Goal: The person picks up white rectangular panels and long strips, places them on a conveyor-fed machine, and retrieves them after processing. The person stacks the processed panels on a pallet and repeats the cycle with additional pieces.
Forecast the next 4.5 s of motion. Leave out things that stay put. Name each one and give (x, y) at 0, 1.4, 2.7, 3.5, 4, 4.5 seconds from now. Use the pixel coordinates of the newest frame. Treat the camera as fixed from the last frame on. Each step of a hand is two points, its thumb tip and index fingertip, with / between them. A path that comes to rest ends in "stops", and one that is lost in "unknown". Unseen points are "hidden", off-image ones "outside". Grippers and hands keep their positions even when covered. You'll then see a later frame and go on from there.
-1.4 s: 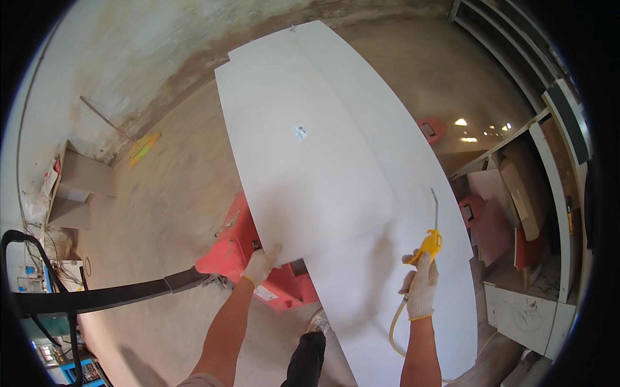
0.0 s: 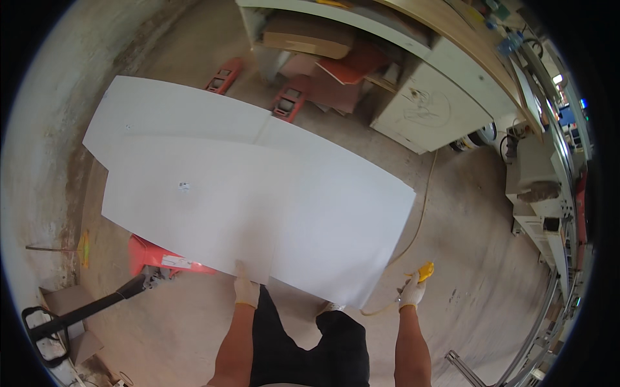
white rectangular panel: (242, 203) (468, 294) (550, 266) (553, 256) (550, 281) (543, 273)
yellow air blow gun: (424, 273) hidden hidden hidden (356, 353) (356, 353)
left hand: (243, 263)/(250, 258) (360, 325)/(351, 301) (552, 185)/(537, 178) (559, 191)/(545, 190) (560, 194)/(547, 193) (563, 203)/(552, 202)
right hand: (417, 272)/(412, 276) (493, 349)/(484, 349) (511, 357)/(502, 356) (522, 351)/(511, 353) (529, 341)/(524, 343) (507, 349)/(499, 355)

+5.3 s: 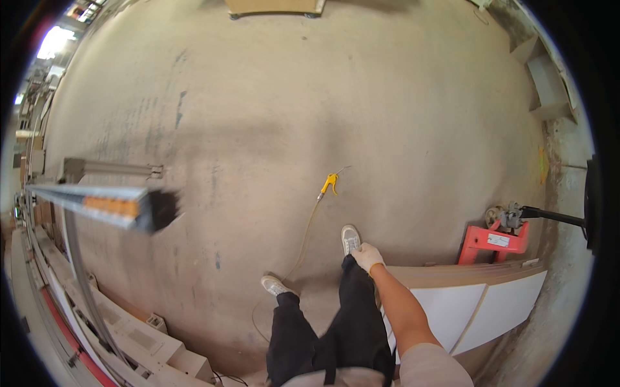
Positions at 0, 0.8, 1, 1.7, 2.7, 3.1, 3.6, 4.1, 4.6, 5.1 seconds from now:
yellow air blow gun: (330, 182) (342, 207) (341, 233) (259, 378) (434, 353) (445, 329) (443, 331) (441, 316) (419, 339) (310, 302)
white rectangular panel: (504, 308) (504, 308) (504, 308) (504, 308) (504, 308) (480, 305) (477, 299) (484, 299) (455, 298) (434, 297)
left hand: (266, 373)/(272, 380) (287, 365)/(296, 377) (297, 365)/(307, 378) (318, 357)/(330, 347) (470, 281)/(477, 266) (470, 277)/(477, 267) (492, 273)/(484, 266) (488, 272)/(490, 261) (425, 236)/(433, 250) (409, 236)/(413, 231)
right hand: (352, 249)/(357, 251) (337, 216)/(340, 221) (335, 243)/(336, 243) (266, 362)/(270, 353) (436, 344)/(432, 339) (448, 327)/(443, 323) (445, 335)/(442, 324) (437, 322)/(440, 309) (426, 341)/(424, 330) (322, 303)/(320, 299)

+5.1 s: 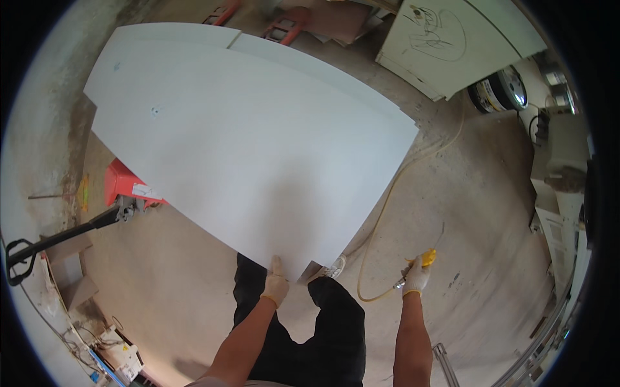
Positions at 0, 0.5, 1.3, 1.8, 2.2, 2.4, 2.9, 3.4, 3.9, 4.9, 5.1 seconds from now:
yellow air blow gun: (427, 258) (427, 237) (462, 178) (462, 178) (462, 178) (462, 178) (462, 178) (462, 178) (462, 178) hidden hidden
white rectangular panel: (252, 145) (250, 149) (235, 144) (205, 140) (189, 127) (185, 125) (211, 137) (224, 144) (243, 152) (395, 297) (440, 364)
small printed label scrap: (117, 66) (117, 66) (117, 66) (117, 66) (124, 86) (126, 85) (115, 240) (157, 245) (181, 251) hidden hidden
left hand: (285, 269)/(275, 260) (215, 230)/(229, 232) (285, 261)/(285, 259) (120, 114)/(114, 120) (119, 90)/(113, 95) (122, 88)/(120, 92) (115, 235)/(116, 245) (149, 250)/(158, 257) (178, 204)/(170, 192) (138, 244)/(168, 229) (207, 306)/(248, 284)
right hand: (418, 254)/(417, 256) (413, 239)/(414, 238) (397, 223)/(395, 231) (333, 172)/(350, 159) (194, 109)/(204, 91) (194, 111)/(208, 94) (196, 108)/(202, 90) (309, 158)/(321, 143) (428, 193)/(422, 198) unknown

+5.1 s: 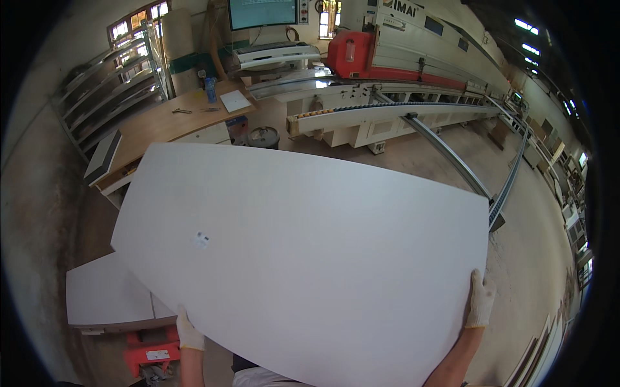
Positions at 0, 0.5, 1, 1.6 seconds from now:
white rectangular panel: (300, 261) (350, 203) (360, 170) (354, 161)
left hand: (179, 304)/(190, 298) (255, 204)/(261, 207) (280, 156)/(280, 170) (284, 143)/(282, 161)
right hand: (477, 271)/(472, 276) (485, 295)/(482, 303) (468, 269)/(465, 286) (415, 311)/(411, 322)

